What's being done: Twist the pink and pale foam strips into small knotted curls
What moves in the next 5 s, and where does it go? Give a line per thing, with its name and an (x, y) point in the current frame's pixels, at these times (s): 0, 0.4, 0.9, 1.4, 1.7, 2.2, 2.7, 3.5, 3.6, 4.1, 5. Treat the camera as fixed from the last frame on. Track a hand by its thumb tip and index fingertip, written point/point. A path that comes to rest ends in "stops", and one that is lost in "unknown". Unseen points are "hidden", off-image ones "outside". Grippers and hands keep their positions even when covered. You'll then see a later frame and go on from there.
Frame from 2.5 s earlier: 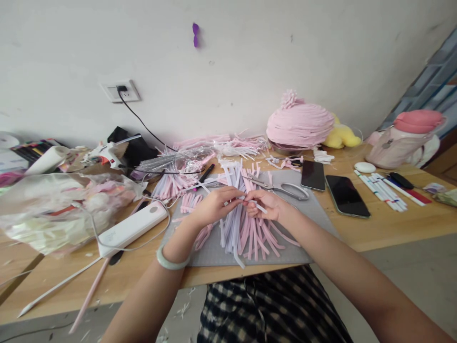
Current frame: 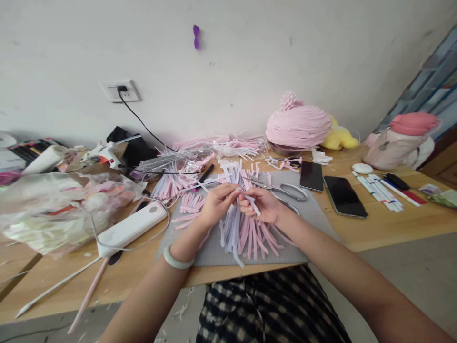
left hand: (239, 191)/(241, 199) (240, 192)/(241, 199) (240, 191)/(237, 190) (240, 192)/(241, 187) (237, 187)/(241, 188) (236, 188)/(236, 191) (241, 191)/(238, 192) (241, 190)/(238, 195) (240, 191)/(239, 191) (237, 191)/(234, 197) (235, 196)/(235, 199)

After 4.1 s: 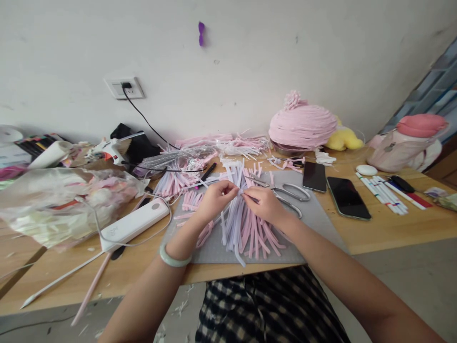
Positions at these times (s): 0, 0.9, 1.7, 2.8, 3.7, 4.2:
right hand: (244, 196)/(242, 204) (243, 200)/(239, 203) (247, 196)/(240, 195) (242, 193)/(244, 196) (245, 191)/(248, 193) (245, 193)/(250, 194)

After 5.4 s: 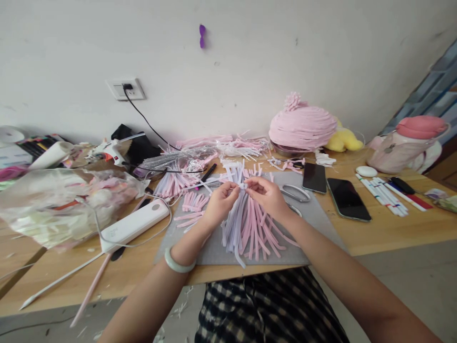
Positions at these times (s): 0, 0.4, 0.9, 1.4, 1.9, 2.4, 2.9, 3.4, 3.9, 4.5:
pale lavender fuzzy strip with a knotted curl: (242, 186) (242, 187) (242, 186) (243, 190) (245, 189) (242, 200) (244, 193) (243, 190) stops
left hand: (243, 187)/(241, 193) (245, 189)/(242, 192) (244, 188)/(239, 191) (243, 193)/(242, 192) (248, 197)/(246, 194) (244, 209)/(242, 204) (243, 193)/(242, 195) (242, 192)/(242, 195) (241, 187)/(241, 195) (243, 191)/(242, 192)
right hand: (246, 190)/(244, 186) (248, 189)/(244, 190) (245, 187)/(244, 191) (245, 189)/(248, 195) (247, 192)/(251, 198) (245, 201)/(246, 204) (244, 192)/(246, 197) (243, 193)/(242, 195) (245, 188)/(243, 191) (245, 190)/(245, 192)

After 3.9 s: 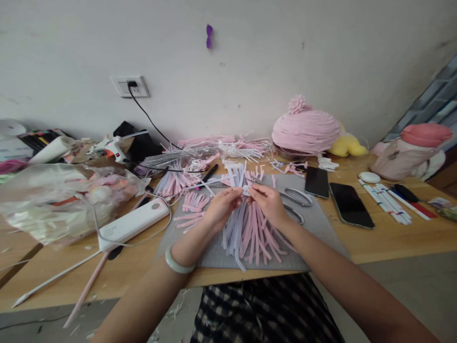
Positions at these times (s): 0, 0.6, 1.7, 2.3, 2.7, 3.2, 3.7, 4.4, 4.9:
right hand: (248, 190)/(245, 193) (247, 192)/(247, 194) (250, 198)/(252, 203) (248, 195)/(250, 203) (248, 193)/(250, 202) (247, 194)/(249, 200) (250, 195)/(249, 199) (249, 196)/(250, 203) (250, 201)/(253, 202)

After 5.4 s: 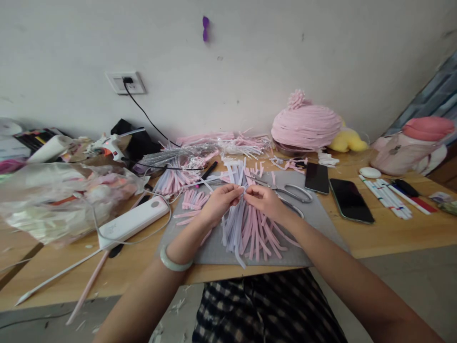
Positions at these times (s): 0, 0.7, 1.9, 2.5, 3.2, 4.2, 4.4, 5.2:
right hand: (246, 196)/(249, 201) (250, 199)/(253, 206) (248, 188)/(248, 189) (249, 201)/(247, 204) (248, 197)/(248, 203) (244, 196)/(249, 200) (244, 195)/(247, 199) (244, 194)/(245, 202)

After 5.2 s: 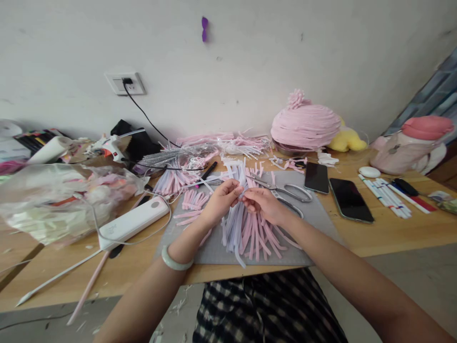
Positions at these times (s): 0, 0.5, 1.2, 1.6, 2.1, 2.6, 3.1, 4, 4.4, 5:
left hand: (247, 188)/(241, 191) (247, 190)/(242, 194) (244, 190)/(242, 196) (246, 189)/(242, 195) (247, 191)/(242, 195) (245, 190)/(240, 193) (246, 191)/(242, 197) (250, 198)/(243, 200) (242, 187)/(236, 187) (241, 192)/(241, 193)
right hand: (244, 195)/(245, 202) (247, 198)/(248, 203) (244, 193)/(248, 198) (245, 196)/(248, 199) (244, 196)/(247, 200) (245, 196)/(247, 200) (246, 202)/(248, 203) (246, 189)/(249, 194) (246, 190)/(246, 194) (244, 196)/(241, 196)

